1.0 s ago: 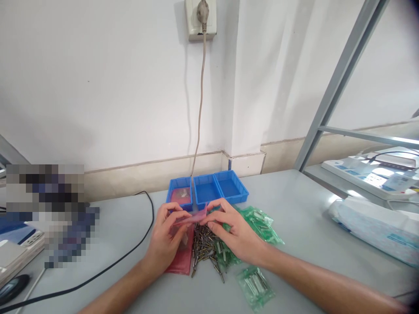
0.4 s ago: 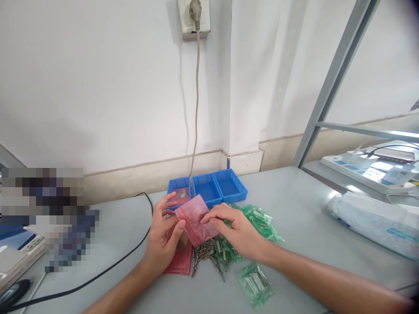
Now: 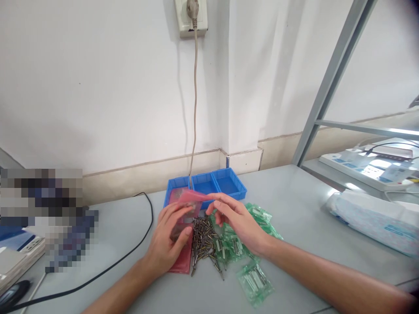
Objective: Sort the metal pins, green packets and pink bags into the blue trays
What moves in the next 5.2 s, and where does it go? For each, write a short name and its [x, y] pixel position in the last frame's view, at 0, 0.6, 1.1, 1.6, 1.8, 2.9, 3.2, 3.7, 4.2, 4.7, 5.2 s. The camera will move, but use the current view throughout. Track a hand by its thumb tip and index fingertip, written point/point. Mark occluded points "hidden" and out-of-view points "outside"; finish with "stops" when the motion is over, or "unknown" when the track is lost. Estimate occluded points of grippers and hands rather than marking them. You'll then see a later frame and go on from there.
pink bag of metal parts: [189, 202] [177, 191] [179, 193] [179, 196] stops
pink bag of metal parts: [181, 252] [181, 252] [181, 252] [181, 252] [181, 252] [178, 244] [179, 233] [183, 228] [184, 227] [186, 221] [192, 220]
left hand: [187, 226]/[191, 210] [180, 209]/[178, 195] [181, 209]/[180, 199] [180, 209]/[181, 200] [179, 209]/[181, 200] [178, 208]/[179, 200] [178, 209]/[179, 200] [179, 209]/[182, 204] [182, 212]/[184, 209] [177, 216]/[180, 198] [178, 220]/[184, 208]
right hand: [215, 202]/[206, 201] [213, 205]/[208, 210] [212, 212]/[206, 216] [207, 228]/[200, 232] [203, 248]/[193, 242] [198, 259]/[186, 249] [203, 242]/[187, 234] [207, 233]/[192, 225] [207, 232]/[193, 226] [211, 220]/[196, 219] [213, 210]/[201, 216]

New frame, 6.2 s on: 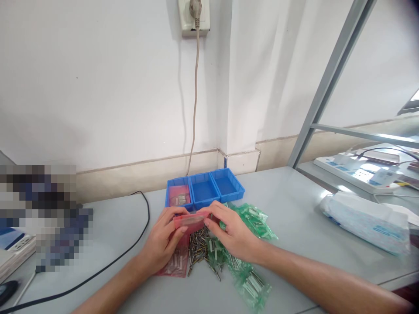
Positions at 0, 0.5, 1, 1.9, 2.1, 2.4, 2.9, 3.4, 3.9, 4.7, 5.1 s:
pink bag of metal parts: [192, 219] [198, 220] [203, 221] [199, 208] [201, 207] stops
left hand: [183, 226]/[193, 219] [185, 229]/[192, 230] [184, 234]/[196, 227] [183, 228]/[195, 218] [183, 228]/[195, 218] [184, 229]/[195, 219] stops
right hand: [206, 219]/[198, 218] [207, 213]/[212, 221] [209, 208]/[214, 217] [212, 206]/[213, 207] [210, 208]/[212, 199] [209, 211]/[220, 218] [209, 210]/[220, 219] [209, 210]/[220, 219] [208, 211]/[220, 219] stops

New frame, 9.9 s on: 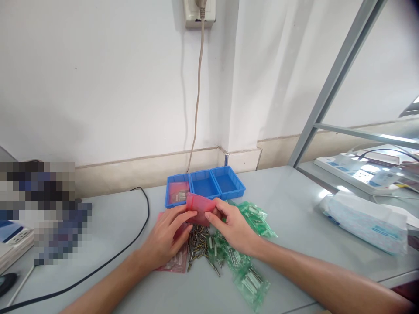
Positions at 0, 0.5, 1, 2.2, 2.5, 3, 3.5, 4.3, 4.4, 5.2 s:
pink bag of metal parts: [201, 209] [200, 209] [200, 209] [198, 218] [195, 218] stops
left hand: [187, 226]/[195, 214] [187, 226]/[195, 215] [186, 226]/[194, 215] [182, 225]/[192, 219] [182, 222]/[189, 220] [184, 223]/[187, 220] [182, 224]/[186, 221] [177, 216]/[179, 217] [177, 217]/[180, 218] [179, 219]/[184, 218]
right hand: [207, 213]/[212, 219] [206, 214]/[209, 220] [206, 213]/[212, 221] [210, 208]/[206, 215] [212, 212]/[203, 213] [208, 212]/[204, 214] [208, 212]/[203, 216] stops

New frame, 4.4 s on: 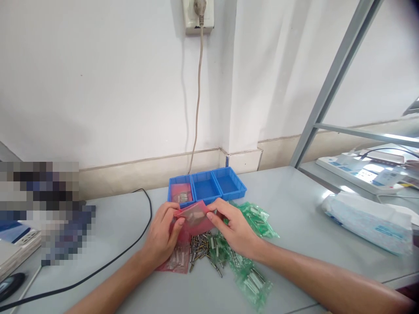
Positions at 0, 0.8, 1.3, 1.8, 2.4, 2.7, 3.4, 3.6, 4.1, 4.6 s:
left hand: [179, 218]/[182, 219] [181, 220]/[186, 219] [182, 221]/[188, 219] [183, 222]/[188, 219] [183, 223]/[188, 218] stops
right hand: [209, 213]/[205, 217] [209, 214]/[206, 220] [209, 216]/[206, 222] [209, 216]/[206, 222] [209, 217]/[206, 223] [209, 217]/[206, 224] [208, 218]/[207, 226] stops

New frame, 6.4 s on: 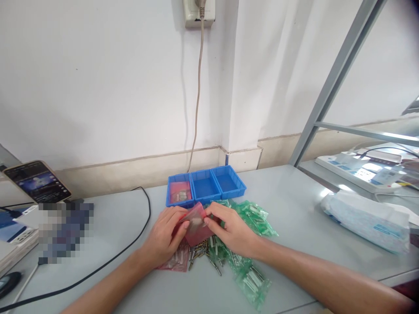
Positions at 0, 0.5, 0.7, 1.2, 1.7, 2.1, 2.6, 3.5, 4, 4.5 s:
left hand: [186, 222]/[191, 217] [187, 223]/[191, 218] [187, 223]/[191, 219] [187, 223]/[191, 219] [188, 223]/[191, 221] [187, 224]/[189, 225] [188, 223]/[189, 227] [188, 227]/[193, 221] stops
right hand: [207, 218]/[207, 226] [207, 219]/[208, 226] [207, 219]/[208, 226] [207, 220]/[208, 227] [206, 222]/[208, 228] [205, 222]/[209, 229] [205, 223]/[201, 218] [207, 216]/[205, 219] [207, 219]/[204, 218] [205, 222]/[196, 219]

